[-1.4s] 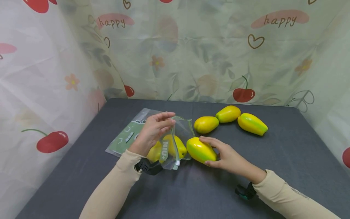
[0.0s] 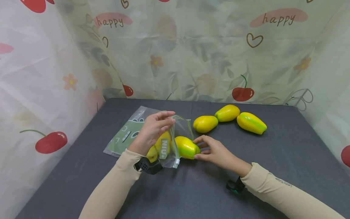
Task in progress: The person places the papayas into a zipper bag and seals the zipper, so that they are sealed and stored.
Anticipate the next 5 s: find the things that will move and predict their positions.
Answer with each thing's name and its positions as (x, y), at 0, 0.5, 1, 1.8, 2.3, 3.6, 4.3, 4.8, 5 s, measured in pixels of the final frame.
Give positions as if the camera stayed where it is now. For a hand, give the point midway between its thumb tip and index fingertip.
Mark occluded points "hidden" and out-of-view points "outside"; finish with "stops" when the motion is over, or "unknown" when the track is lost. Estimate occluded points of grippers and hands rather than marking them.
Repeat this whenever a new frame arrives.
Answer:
yellow-green papaya: (185, 148) (182, 147) (178, 147) (175, 145) stops
right hand: (193, 148) (188, 147) (185, 150) (182, 153) (185, 150) (246, 102) (247, 112) (245, 119) (246, 119)

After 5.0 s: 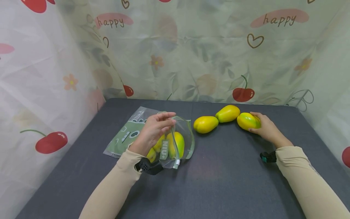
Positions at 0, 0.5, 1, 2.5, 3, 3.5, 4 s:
yellow-green papaya: (249, 122) (250, 122) (251, 120) (224, 123) (213, 132) (202, 144) (198, 150)
right hand: (247, 120) (247, 120) (247, 118) (223, 123) (212, 132) (201, 142) (198, 148)

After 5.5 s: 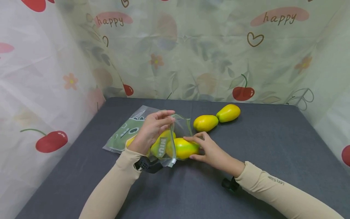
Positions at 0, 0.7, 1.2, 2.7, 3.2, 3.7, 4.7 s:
yellow-green papaya: (183, 148) (178, 148) (175, 147) (172, 150) stops
right hand: (187, 147) (189, 146) (187, 143) (187, 153) (187, 154) (187, 153) (201, 126)

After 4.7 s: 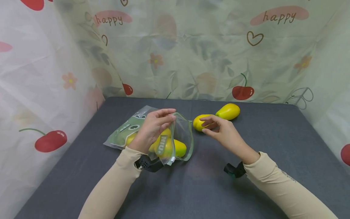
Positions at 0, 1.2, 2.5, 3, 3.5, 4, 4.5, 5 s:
yellow papaya: (205, 123) (205, 123) (201, 124) (204, 126) (209, 125) (215, 122) (215, 125) (208, 139)
right hand: (201, 125) (206, 113) (203, 123) (205, 123) (212, 123) (219, 120) (219, 124) (212, 138)

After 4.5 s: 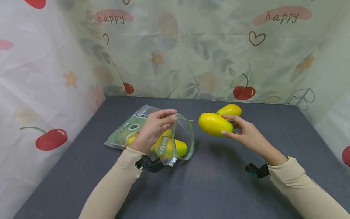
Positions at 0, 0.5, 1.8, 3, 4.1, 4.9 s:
yellow papaya: (215, 125) (209, 139) (191, 148) (176, 147) (170, 149) (168, 150)
right hand: (220, 124) (213, 138) (193, 146) (185, 146) (181, 146) (180, 150)

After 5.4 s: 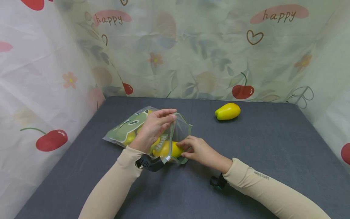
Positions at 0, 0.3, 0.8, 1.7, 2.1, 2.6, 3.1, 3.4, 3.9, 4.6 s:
right hand: (179, 149) (179, 149) (188, 138) (215, 113) (220, 111) (224, 109) (229, 103) (229, 102) (225, 107) (223, 110)

